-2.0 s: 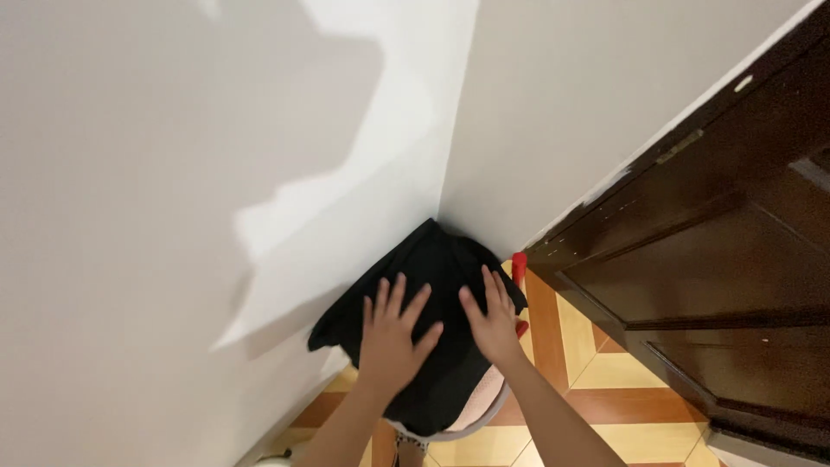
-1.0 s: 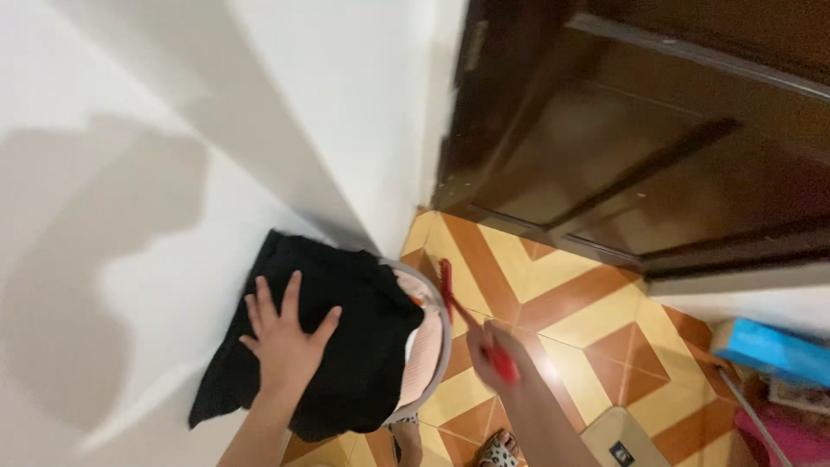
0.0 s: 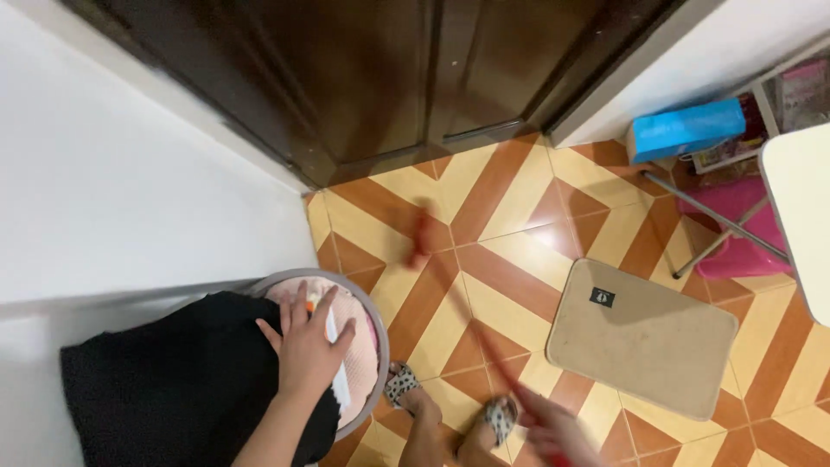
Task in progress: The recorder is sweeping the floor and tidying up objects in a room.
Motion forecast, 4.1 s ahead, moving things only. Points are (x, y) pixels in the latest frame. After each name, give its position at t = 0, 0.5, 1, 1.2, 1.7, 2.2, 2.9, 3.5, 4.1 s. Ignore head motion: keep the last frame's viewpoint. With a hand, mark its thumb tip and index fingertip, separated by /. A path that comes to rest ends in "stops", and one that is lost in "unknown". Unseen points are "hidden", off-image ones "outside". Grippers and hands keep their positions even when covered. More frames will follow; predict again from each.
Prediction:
red broom: (469, 322) (579, 341) (652, 293) (632, 254) (554, 245) (529, 266) (716, 343) (741, 362) (804, 380)
beige floor mat with dark backing: (642, 339) (642, 339) (642, 339) (642, 339) (642, 339) (575, 279) (665, 267) (758, 188) (758, 224)
left hand: (351, 323)/(333, 290) (455, 323)/(443, 286) (550, 272)/(546, 266) (547, 272)/(543, 271) (506, 298)/(502, 282) (511, 309)/(506, 315) (649, 278)/(638, 282) (694, 142)/(671, 145) (668, 174)/(662, 174)
right hand: (529, 393)/(515, 390) (631, 391)/(630, 404) (703, 398)/(684, 384) (650, 352)/(658, 330) (584, 310)/(594, 314) (565, 331)/(575, 343) outside outside outside

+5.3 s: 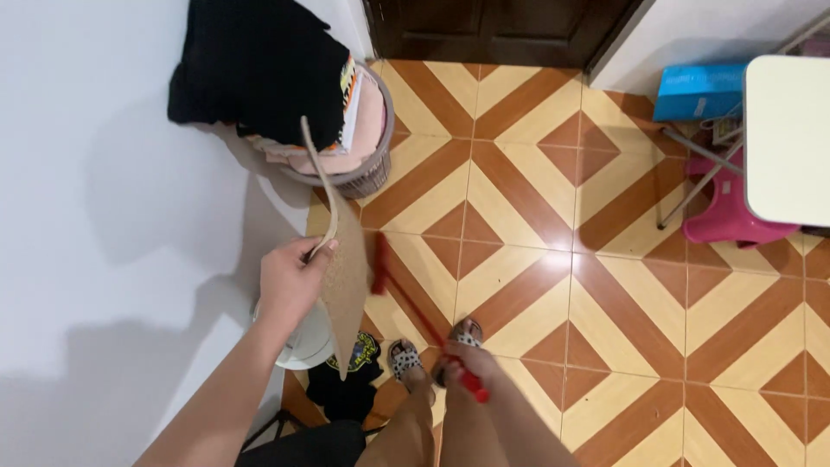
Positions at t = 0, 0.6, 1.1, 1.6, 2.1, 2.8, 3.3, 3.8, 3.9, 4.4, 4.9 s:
red broom: (415, 314) (471, 327) (471, 317) (342, 259) (453, 287) (528, 348) (590, 364) outside outside (573, 437) (553, 454)
beige floor mat with dark backing: (340, 266) (318, 296) (328, 322) (317, 336) (320, 331) (340, 356) (421, 374) (472, 347) (488, 351) stops
left hand: (332, 245)/(327, 242) (284, 308)/(279, 301) (304, 324)/(298, 321) (301, 380)/(304, 367) (311, 392)/(312, 389) (275, 397)/(272, 387) (395, 349)/(398, 323) (482, 326)/(480, 317) (493, 320)/(492, 311) (544, 337)/(547, 322) (550, 353)/(555, 335)
right hand: (447, 345)/(447, 350) (525, 390)/(511, 385) (519, 343)/(519, 355) (378, 279)/(385, 289) (510, 323)/(503, 325) (580, 402)/(575, 415) (604, 464)/(603, 452) unknown

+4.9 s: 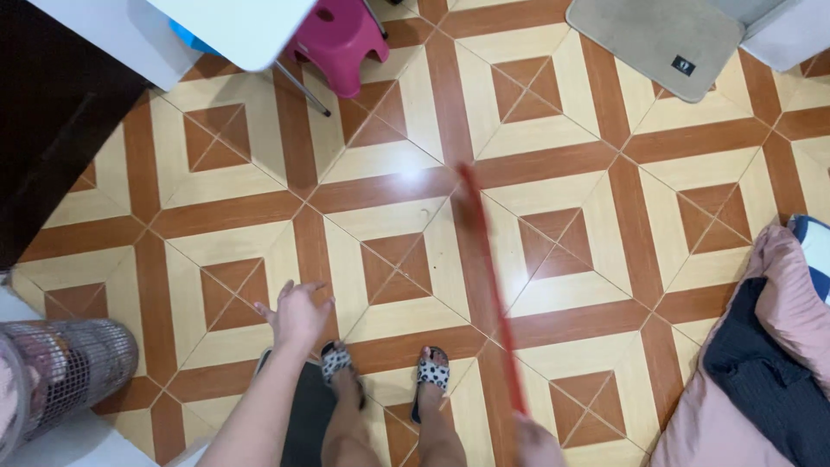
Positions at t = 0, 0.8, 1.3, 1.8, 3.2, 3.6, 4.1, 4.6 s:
red broom: (495, 292) (410, 341) (453, 383) hidden (430, 438) (434, 351) (338, 317) (521, 300)
left hand: (331, 305)/(321, 288) (289, 373)/(274, 351) (291, 401)/(280, 400) (277, 418)/(276, 403) (278, 428)/(271, 409) (278, 359)/(266, 340) (268, 330)/(252, 315) (290, 331)/(283, 333)
right hand: (517, 413)/(515, 418) (409, 394)/(400, 421) outside unknown

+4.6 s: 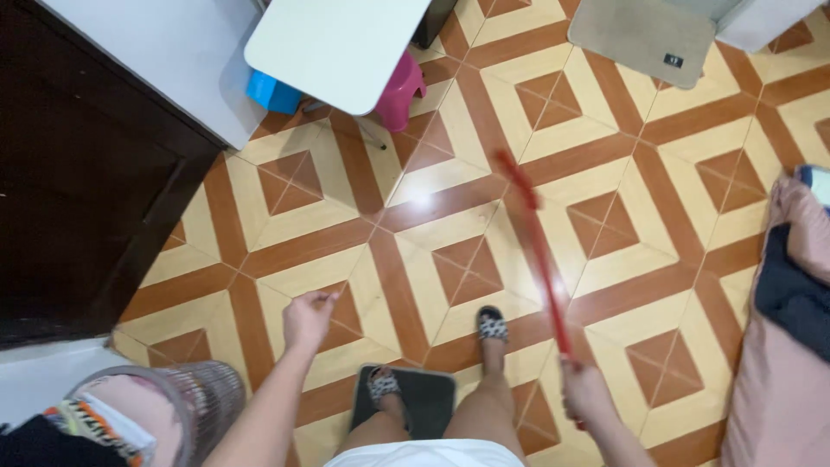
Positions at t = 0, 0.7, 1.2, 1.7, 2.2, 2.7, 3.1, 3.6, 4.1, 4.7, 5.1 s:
red broom: (545, 272) (492, 256) (515, 255) (426, 248) (533, 264) (418, 202) (570, 237) (493, 193) (498, 160) (470, 203) (489, 178)
left hand: (336, 298)/(328, 300) (328, 283)/(318, 277) (325, 282)/(312, 275) (316, 277)/(304, 268) (311, 272)/(299, 262) (305, 267)/(294, 260) (309, 264)/(297, 256) (343, 263)/(329, 258) (352, 276)/(338, 274) (352, 295)/(339, 293) (348, 286)/(335, 284)
right hand: (565, 355)/(566, 380) (481, 305)/(481, 305) (530, 312)/(522, 326) (435, 291)/(429, 297) (526, 301)/(526, 307) (437, 252)/(433, 267) (583, 292)/(577, 302) (486, 228)/(482, 229) (546, 195)/(543, 212) (499, 231)/(502, 237) (543, 223)/(545, 242)

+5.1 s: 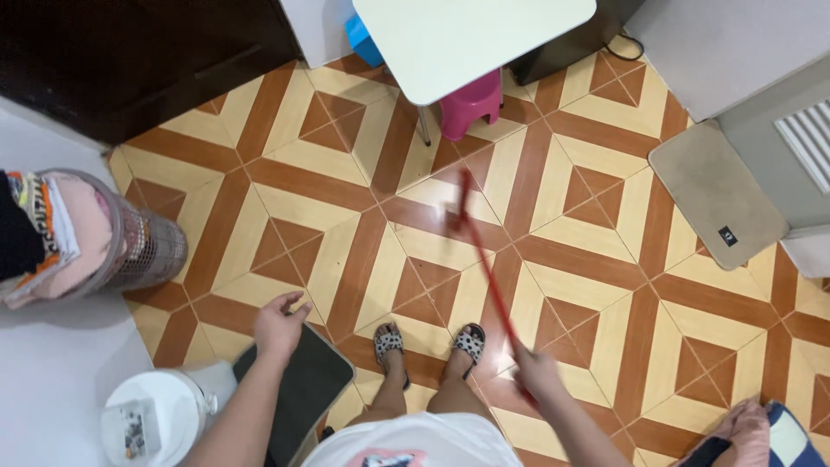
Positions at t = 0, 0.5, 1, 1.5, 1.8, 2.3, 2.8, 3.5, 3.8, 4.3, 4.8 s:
red broom: (489, 276) (472, 322) (445, 260) (589, 283) (479, 253) (584, 185) (468, 206) (595, 249) (460, 248) (436, 205) (587, 190)
left hand: (310, 303)/(300, 293) (307, 298)/(297, 288) (300, 295)/(292, 285) (342, 291)/(328, 283) (374, 286)/(360, 279) (381, 289)/(366, 283) (369, 274)/(356, 266) (336, 237)/(335, 236) (338, 234)/(331, 240) (364, 210)/(358, 215) (454, 156)/(444, 143)
right hand: (515, 343)/(508, 361) (457, 352)/(458, 350) (470, 333)/(463, 347) (568, 323)/(570, 327) (469, 292)/(466, 303) (600, 242)/(603, 259) (467, 250)/(467, 266) (586, 287)/(585, 304) (446, 282)/(442, 286) (481, 248)/(474, 259) (617, 247)/(603, 258)

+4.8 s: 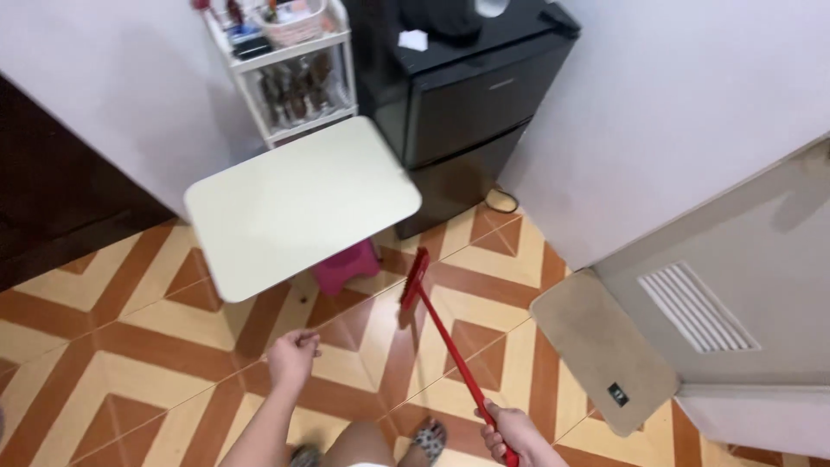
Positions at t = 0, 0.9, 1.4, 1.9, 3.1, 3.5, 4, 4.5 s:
red broom: (449, 344) (550, 229) (476, 250) (490, 228) (547, 213) (417, 321) (495, 270) (464, 288)
left hand: (316, 339)/(306, 326) (389, 249)/(377, 237) (430, 297)/(409, 292) (445, 294)/(422, 289) (441, 373)/(416, 371) (428, 436)/(401, 437) (410, 422)/(396, 429) (399, 406)/(397, 410)
right hand: (487, 397)/(478, 413) (581, 267)/(577, 280) (515, 288)/(521, 299) (524, 266)/(525, 256) (560, 235)/(565, 246) (448, 357)/(457, 367) (555, 295)/(558, 291) (482, 319)/(479, 321)

